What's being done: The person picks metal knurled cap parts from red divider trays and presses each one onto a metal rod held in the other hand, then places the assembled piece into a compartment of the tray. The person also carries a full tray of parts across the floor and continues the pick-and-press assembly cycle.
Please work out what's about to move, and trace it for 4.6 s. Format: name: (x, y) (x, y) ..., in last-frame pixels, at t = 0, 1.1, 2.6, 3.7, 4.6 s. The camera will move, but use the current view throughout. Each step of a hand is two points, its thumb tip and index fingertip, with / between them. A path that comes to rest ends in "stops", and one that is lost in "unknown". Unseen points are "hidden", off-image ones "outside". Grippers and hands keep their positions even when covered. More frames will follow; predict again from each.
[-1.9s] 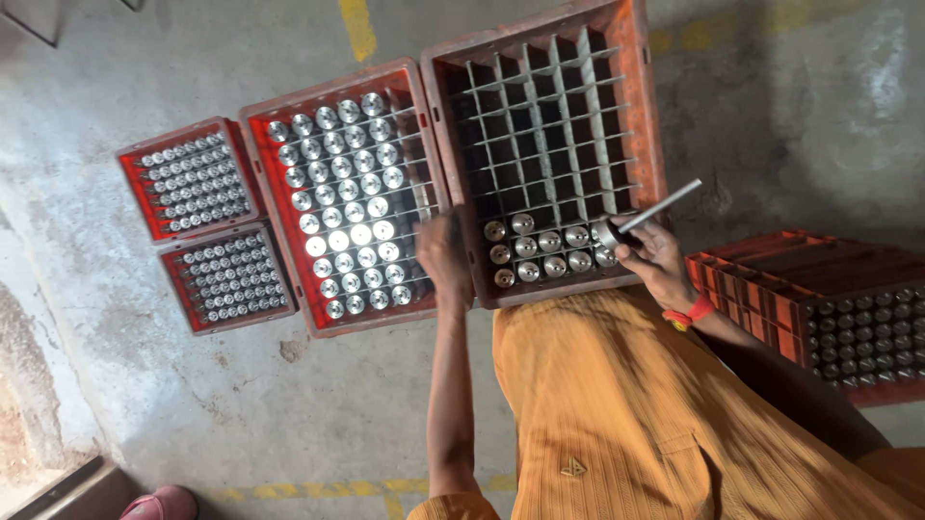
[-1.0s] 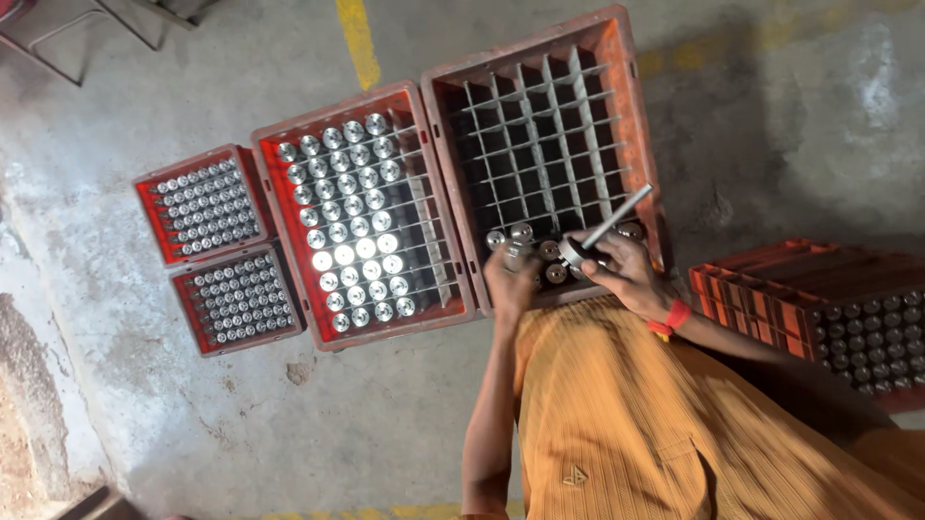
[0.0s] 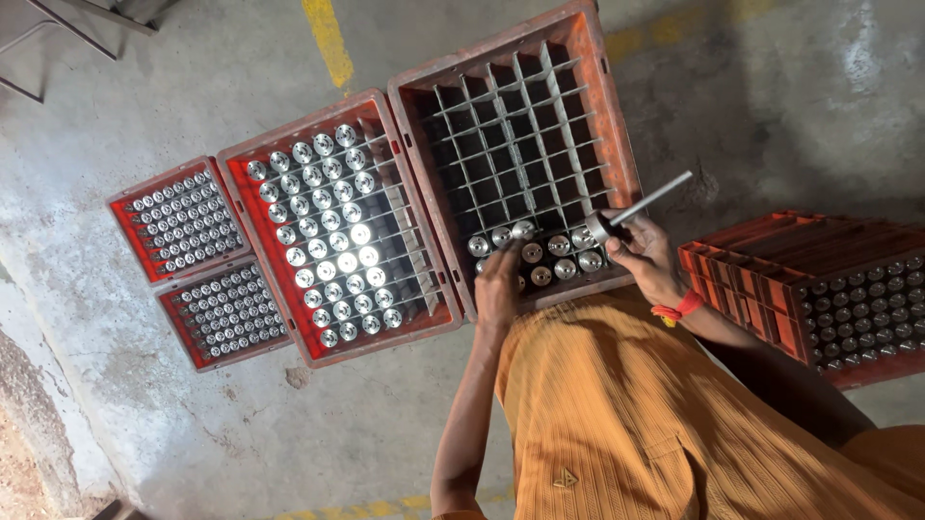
metal rod tool with round head: (632, 209) (615, 223) (643, 222) (606, 226) (663, 189)
shiny metal cylinder: (364, 182) (462, 248) (552, 220) stops
shiny metal cylinder: (356, 159) (356, 159) (356, 159) (458, 237) (574, 222)
left hand: (507, 262)/(519, 233) (478, 233)/(470, 236) (430, 207)/(418, 195) (479, 227)/(470, 231) (562, 250)/(570, 209)
right hand: (607, 244)/(605, 221) (596, 261)/(590, 235) (617, 255)/(616, 231) (588, 265)/(582, 238) (629, 220)/(628, 196)

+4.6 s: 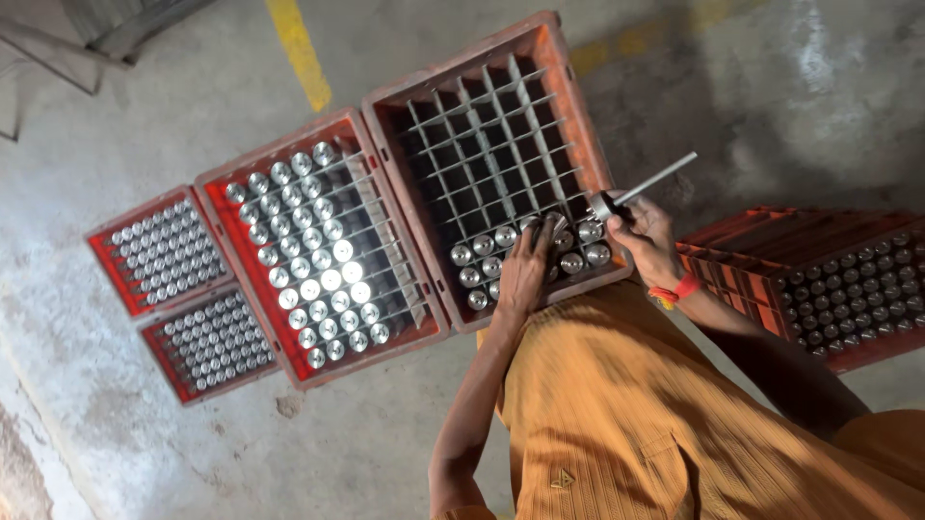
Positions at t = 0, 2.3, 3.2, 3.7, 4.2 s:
metal rod tool with round head: (636, 189) (545, 190) (563, 198) (598, 207) (582, 203)
shiny metal cylinder: (379, 334) hidden hidden hidden (388, 316)
left hand: (545, 256)/(549, 215) (537, 204)/(523, 167) unknown
right hand: (607, 222)/(604, 199) (525, 220)/(524, 200) (538, 225)/(541, 207) (576, 241)/(571, 216) (568, 242)/(561, 214)

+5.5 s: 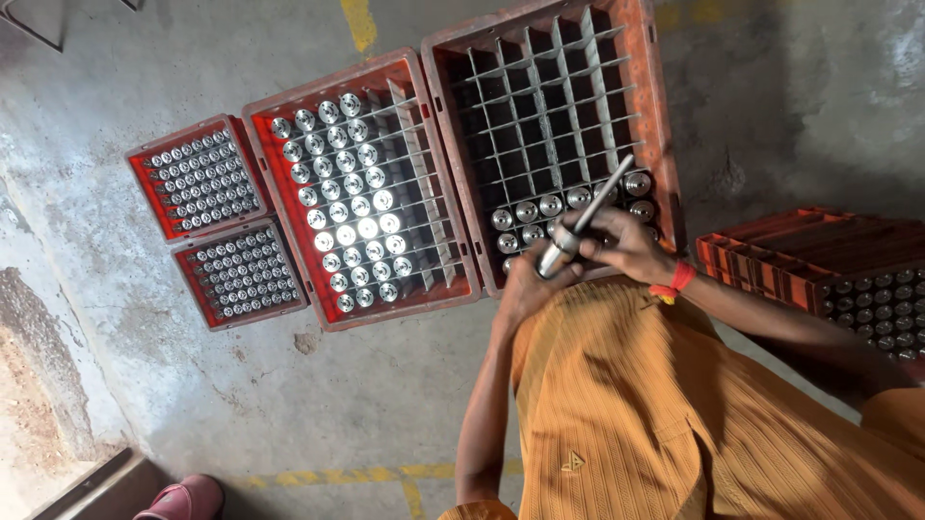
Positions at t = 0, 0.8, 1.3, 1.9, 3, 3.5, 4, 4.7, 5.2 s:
metal rod tool with round head: (593, 207) (649, 190) (613, 203) (592, 222) (641, 186) (593, 203) (620, 211) (671, 168) (664, 199)
shiny metal cylinder: (554, 259) (496, 194) stops
shiny metal cylinder: (402, 267) (404, 266) (388, 270) (563, 261) (522, 187) stops
shiny metal cylinder: (396, 246) (396, 246) (396, 246) (396, 246) (398, 242) (499, 242) (571, 255) (547, 183) (546, 180)
left hand: (577, 268)/(558, 243) (426, 263)/(393, 258) (413, 269)/(396, 255) (584, 272)/(573, 247) (414, 243)/(386, 238) (521, 235)/(512, 236) (583, 268)/(567, 242) (536, 217)/(539, 175) (409, 220)/(385, 207)
right hand: (582, 246)/(572, 221) (620, 222)/(621, 199) (593, 239)/(589, 219) (578, 265)/(568, 235) (615, 224)/(615, 202) (577, 243)/(571, 218) (593, 254)/(587, 227) (636, 204)/(637, 179) (634, 233)/(634, 210)

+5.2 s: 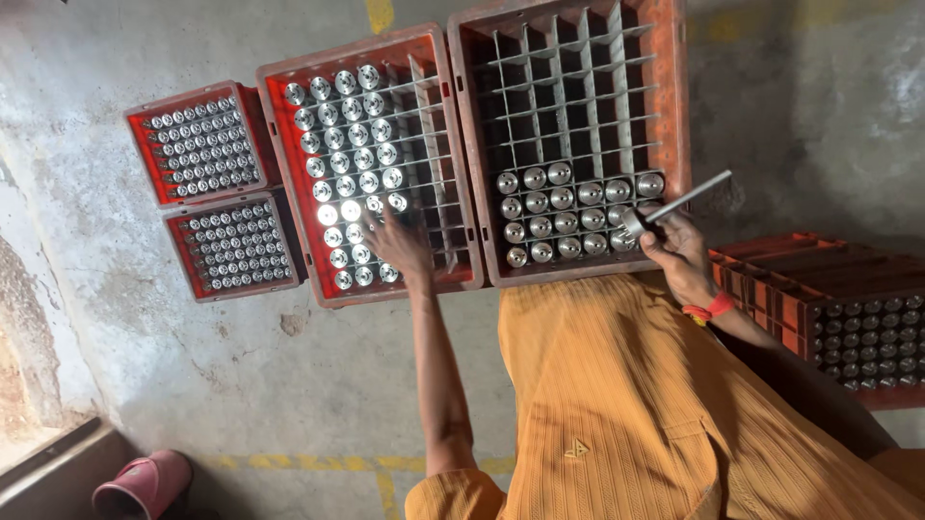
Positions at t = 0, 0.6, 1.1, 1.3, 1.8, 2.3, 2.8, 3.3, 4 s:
metal rod tool with round head: (671, 205) (627, 213) (606, 232) (611, 219) (681, 174) (663, 196) (625, 209) (607, 226) (691, 188)
shiny metal cylinder: (397, 204) (420, 237) (569, 261) (573, 261) (587, 169) stops
shiny metal cylinder: (392, 178) (392, 178) (392, 178) (392, 178) (392, 178) (390, 175) (459, 215) (572, 253) (614, 165)
left hand: (413, 204)/(390, 188) (428, 229)/(420, 220) (580, 278)/(573, 254) (588, 280)/(578, 254) (564, 204)/(582, 176) (405, 174)/(379, 161) (474, 216)/(470, 214) (587, 268)/(575, 238) (566, 210)/(586, 182)
right hand: (638, 237)/(639, 214) (605, 250)/(601, 230) (583, 269)/(576, 237) (594, 261)/(585, 229) (640, 204)/(648, 179) (632, 229)/(635, 204) (599, 245)/(596, 220) (586, 260)/(581, 231) (656, 213)/(663, 192)

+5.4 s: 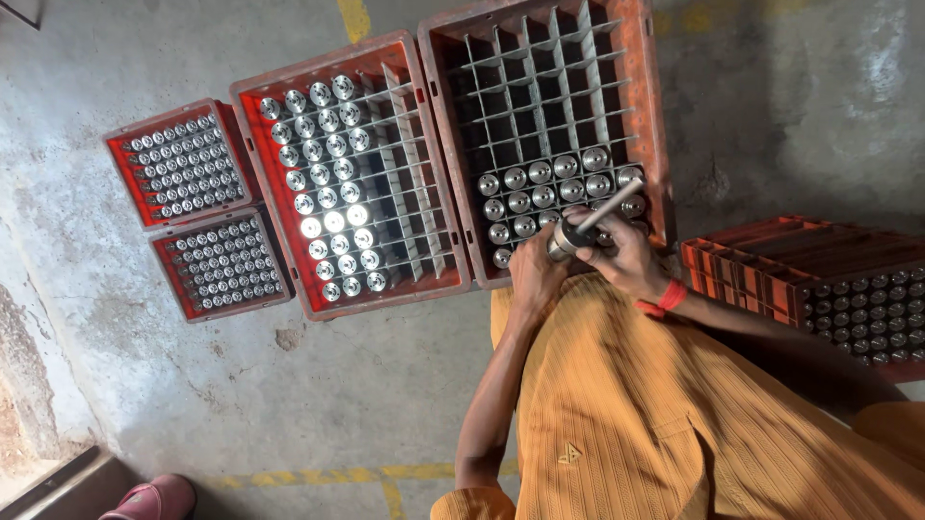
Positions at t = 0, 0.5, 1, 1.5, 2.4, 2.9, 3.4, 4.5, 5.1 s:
metal rod tool with round head: (596, 215) (694, 149) (694, 183) (606, 191) (600, 209) (641, 170) (645, 192) (594, 190) (608, 184)
shiny metal cylinder: (561, 246) (592, 194) (607, 173) (624, 150) stops
shiny metal cylinder: (358, 139) (358, 139) (358, 139) (357, 139) (558, 253) (522, 213) (483, 158) stops
shiny metal cylinder: (350, 114) (350, 114) (350, 114) (350, 114) (350, 114) (350, 114) (350, 114) (512, 220) (554, 236)
left hand: (575, 254)/(563, 234) (600, 217)/(583, 178) (496, 202)/(500, 180) (378, 136)/(341, 125) (573, 269)/(563, 253) (541, 228)/(511, 199) (418, 180)/(424, 145) (532, 210)/(519, 212) (574, 249)/(549, 220)
right hand: (575, 251)/(570, 218) (650, 183)/(654, 157) (656, 211)/(658, 187) (588, 218)/(588, 211) (584, 254)/(575, 225) (608, 203)/(606, 184) (615, 220)/(615, 203) (574, 230)/(569, 204) (591, 216)/(584, 196)

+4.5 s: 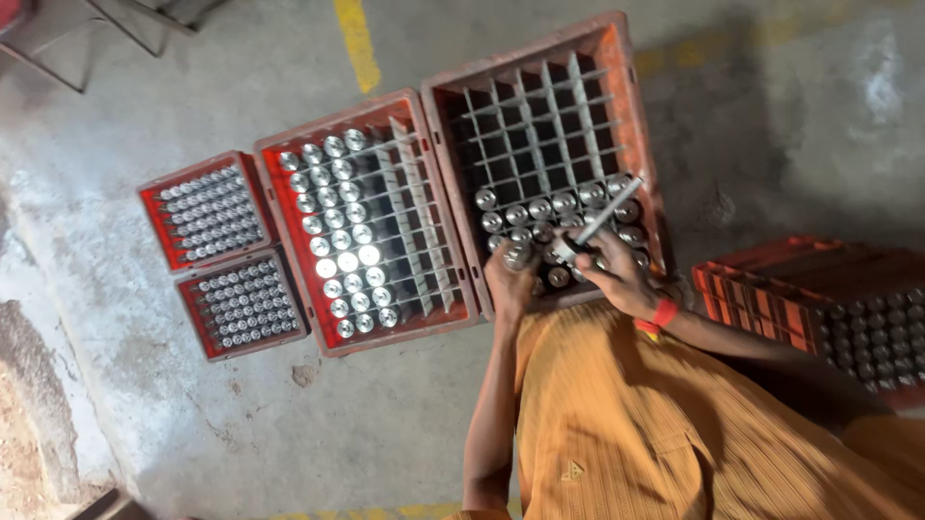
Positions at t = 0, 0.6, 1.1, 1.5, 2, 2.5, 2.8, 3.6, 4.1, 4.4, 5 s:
metal rod tool with round head: (596, 222) (609, 216) (631, 210) (636, 224) (642, 232) (595, 236) (603, 245) (663, 223) (625, 217) (647, 236) (598, 246)
shiny metal cylinder: (517, 254) (558, 269) (510, 192) stops
shiny metal cylinder: (354, 140) (354, 140) (354, 140) (357, 142) (362, 224) (558, 273) (562, 286) (534, 183) stops
shiny metal cylinder: (387, 316) (387, 316) (387, 316) (387, 316) (387, 316) (387, 316) (387, 316) (387, 316) (391, 309) (371, 343) (560, 287)
left hand: (537, 244)/(525, 246) (580, 279)/(555, 252) (482, 216)/(492, 191) (376, 137)/(340, 134) (372, 223)/(367, 215) (574, 286)/(561, 270) (585, 296)/(569, 270) (467, 274)/(464, 261) (404, 304)/(385, 301) (380, 342)/(354, 334) (583, 303)/(569, 279)
right hand: (578, 262)/(572, 236) (594, 248)/(587, 228) (605, 241)/(604, 226) (610, 253)/(609, 237) (617, 261)/(615, 247) (577, 275)/(569, 250) (592, 277)/(583, 257) (635, 249)/(636, 231) (608, 253)/(602, 234) (626, 264)/(620, 248) (583, 289)/(571, 261)

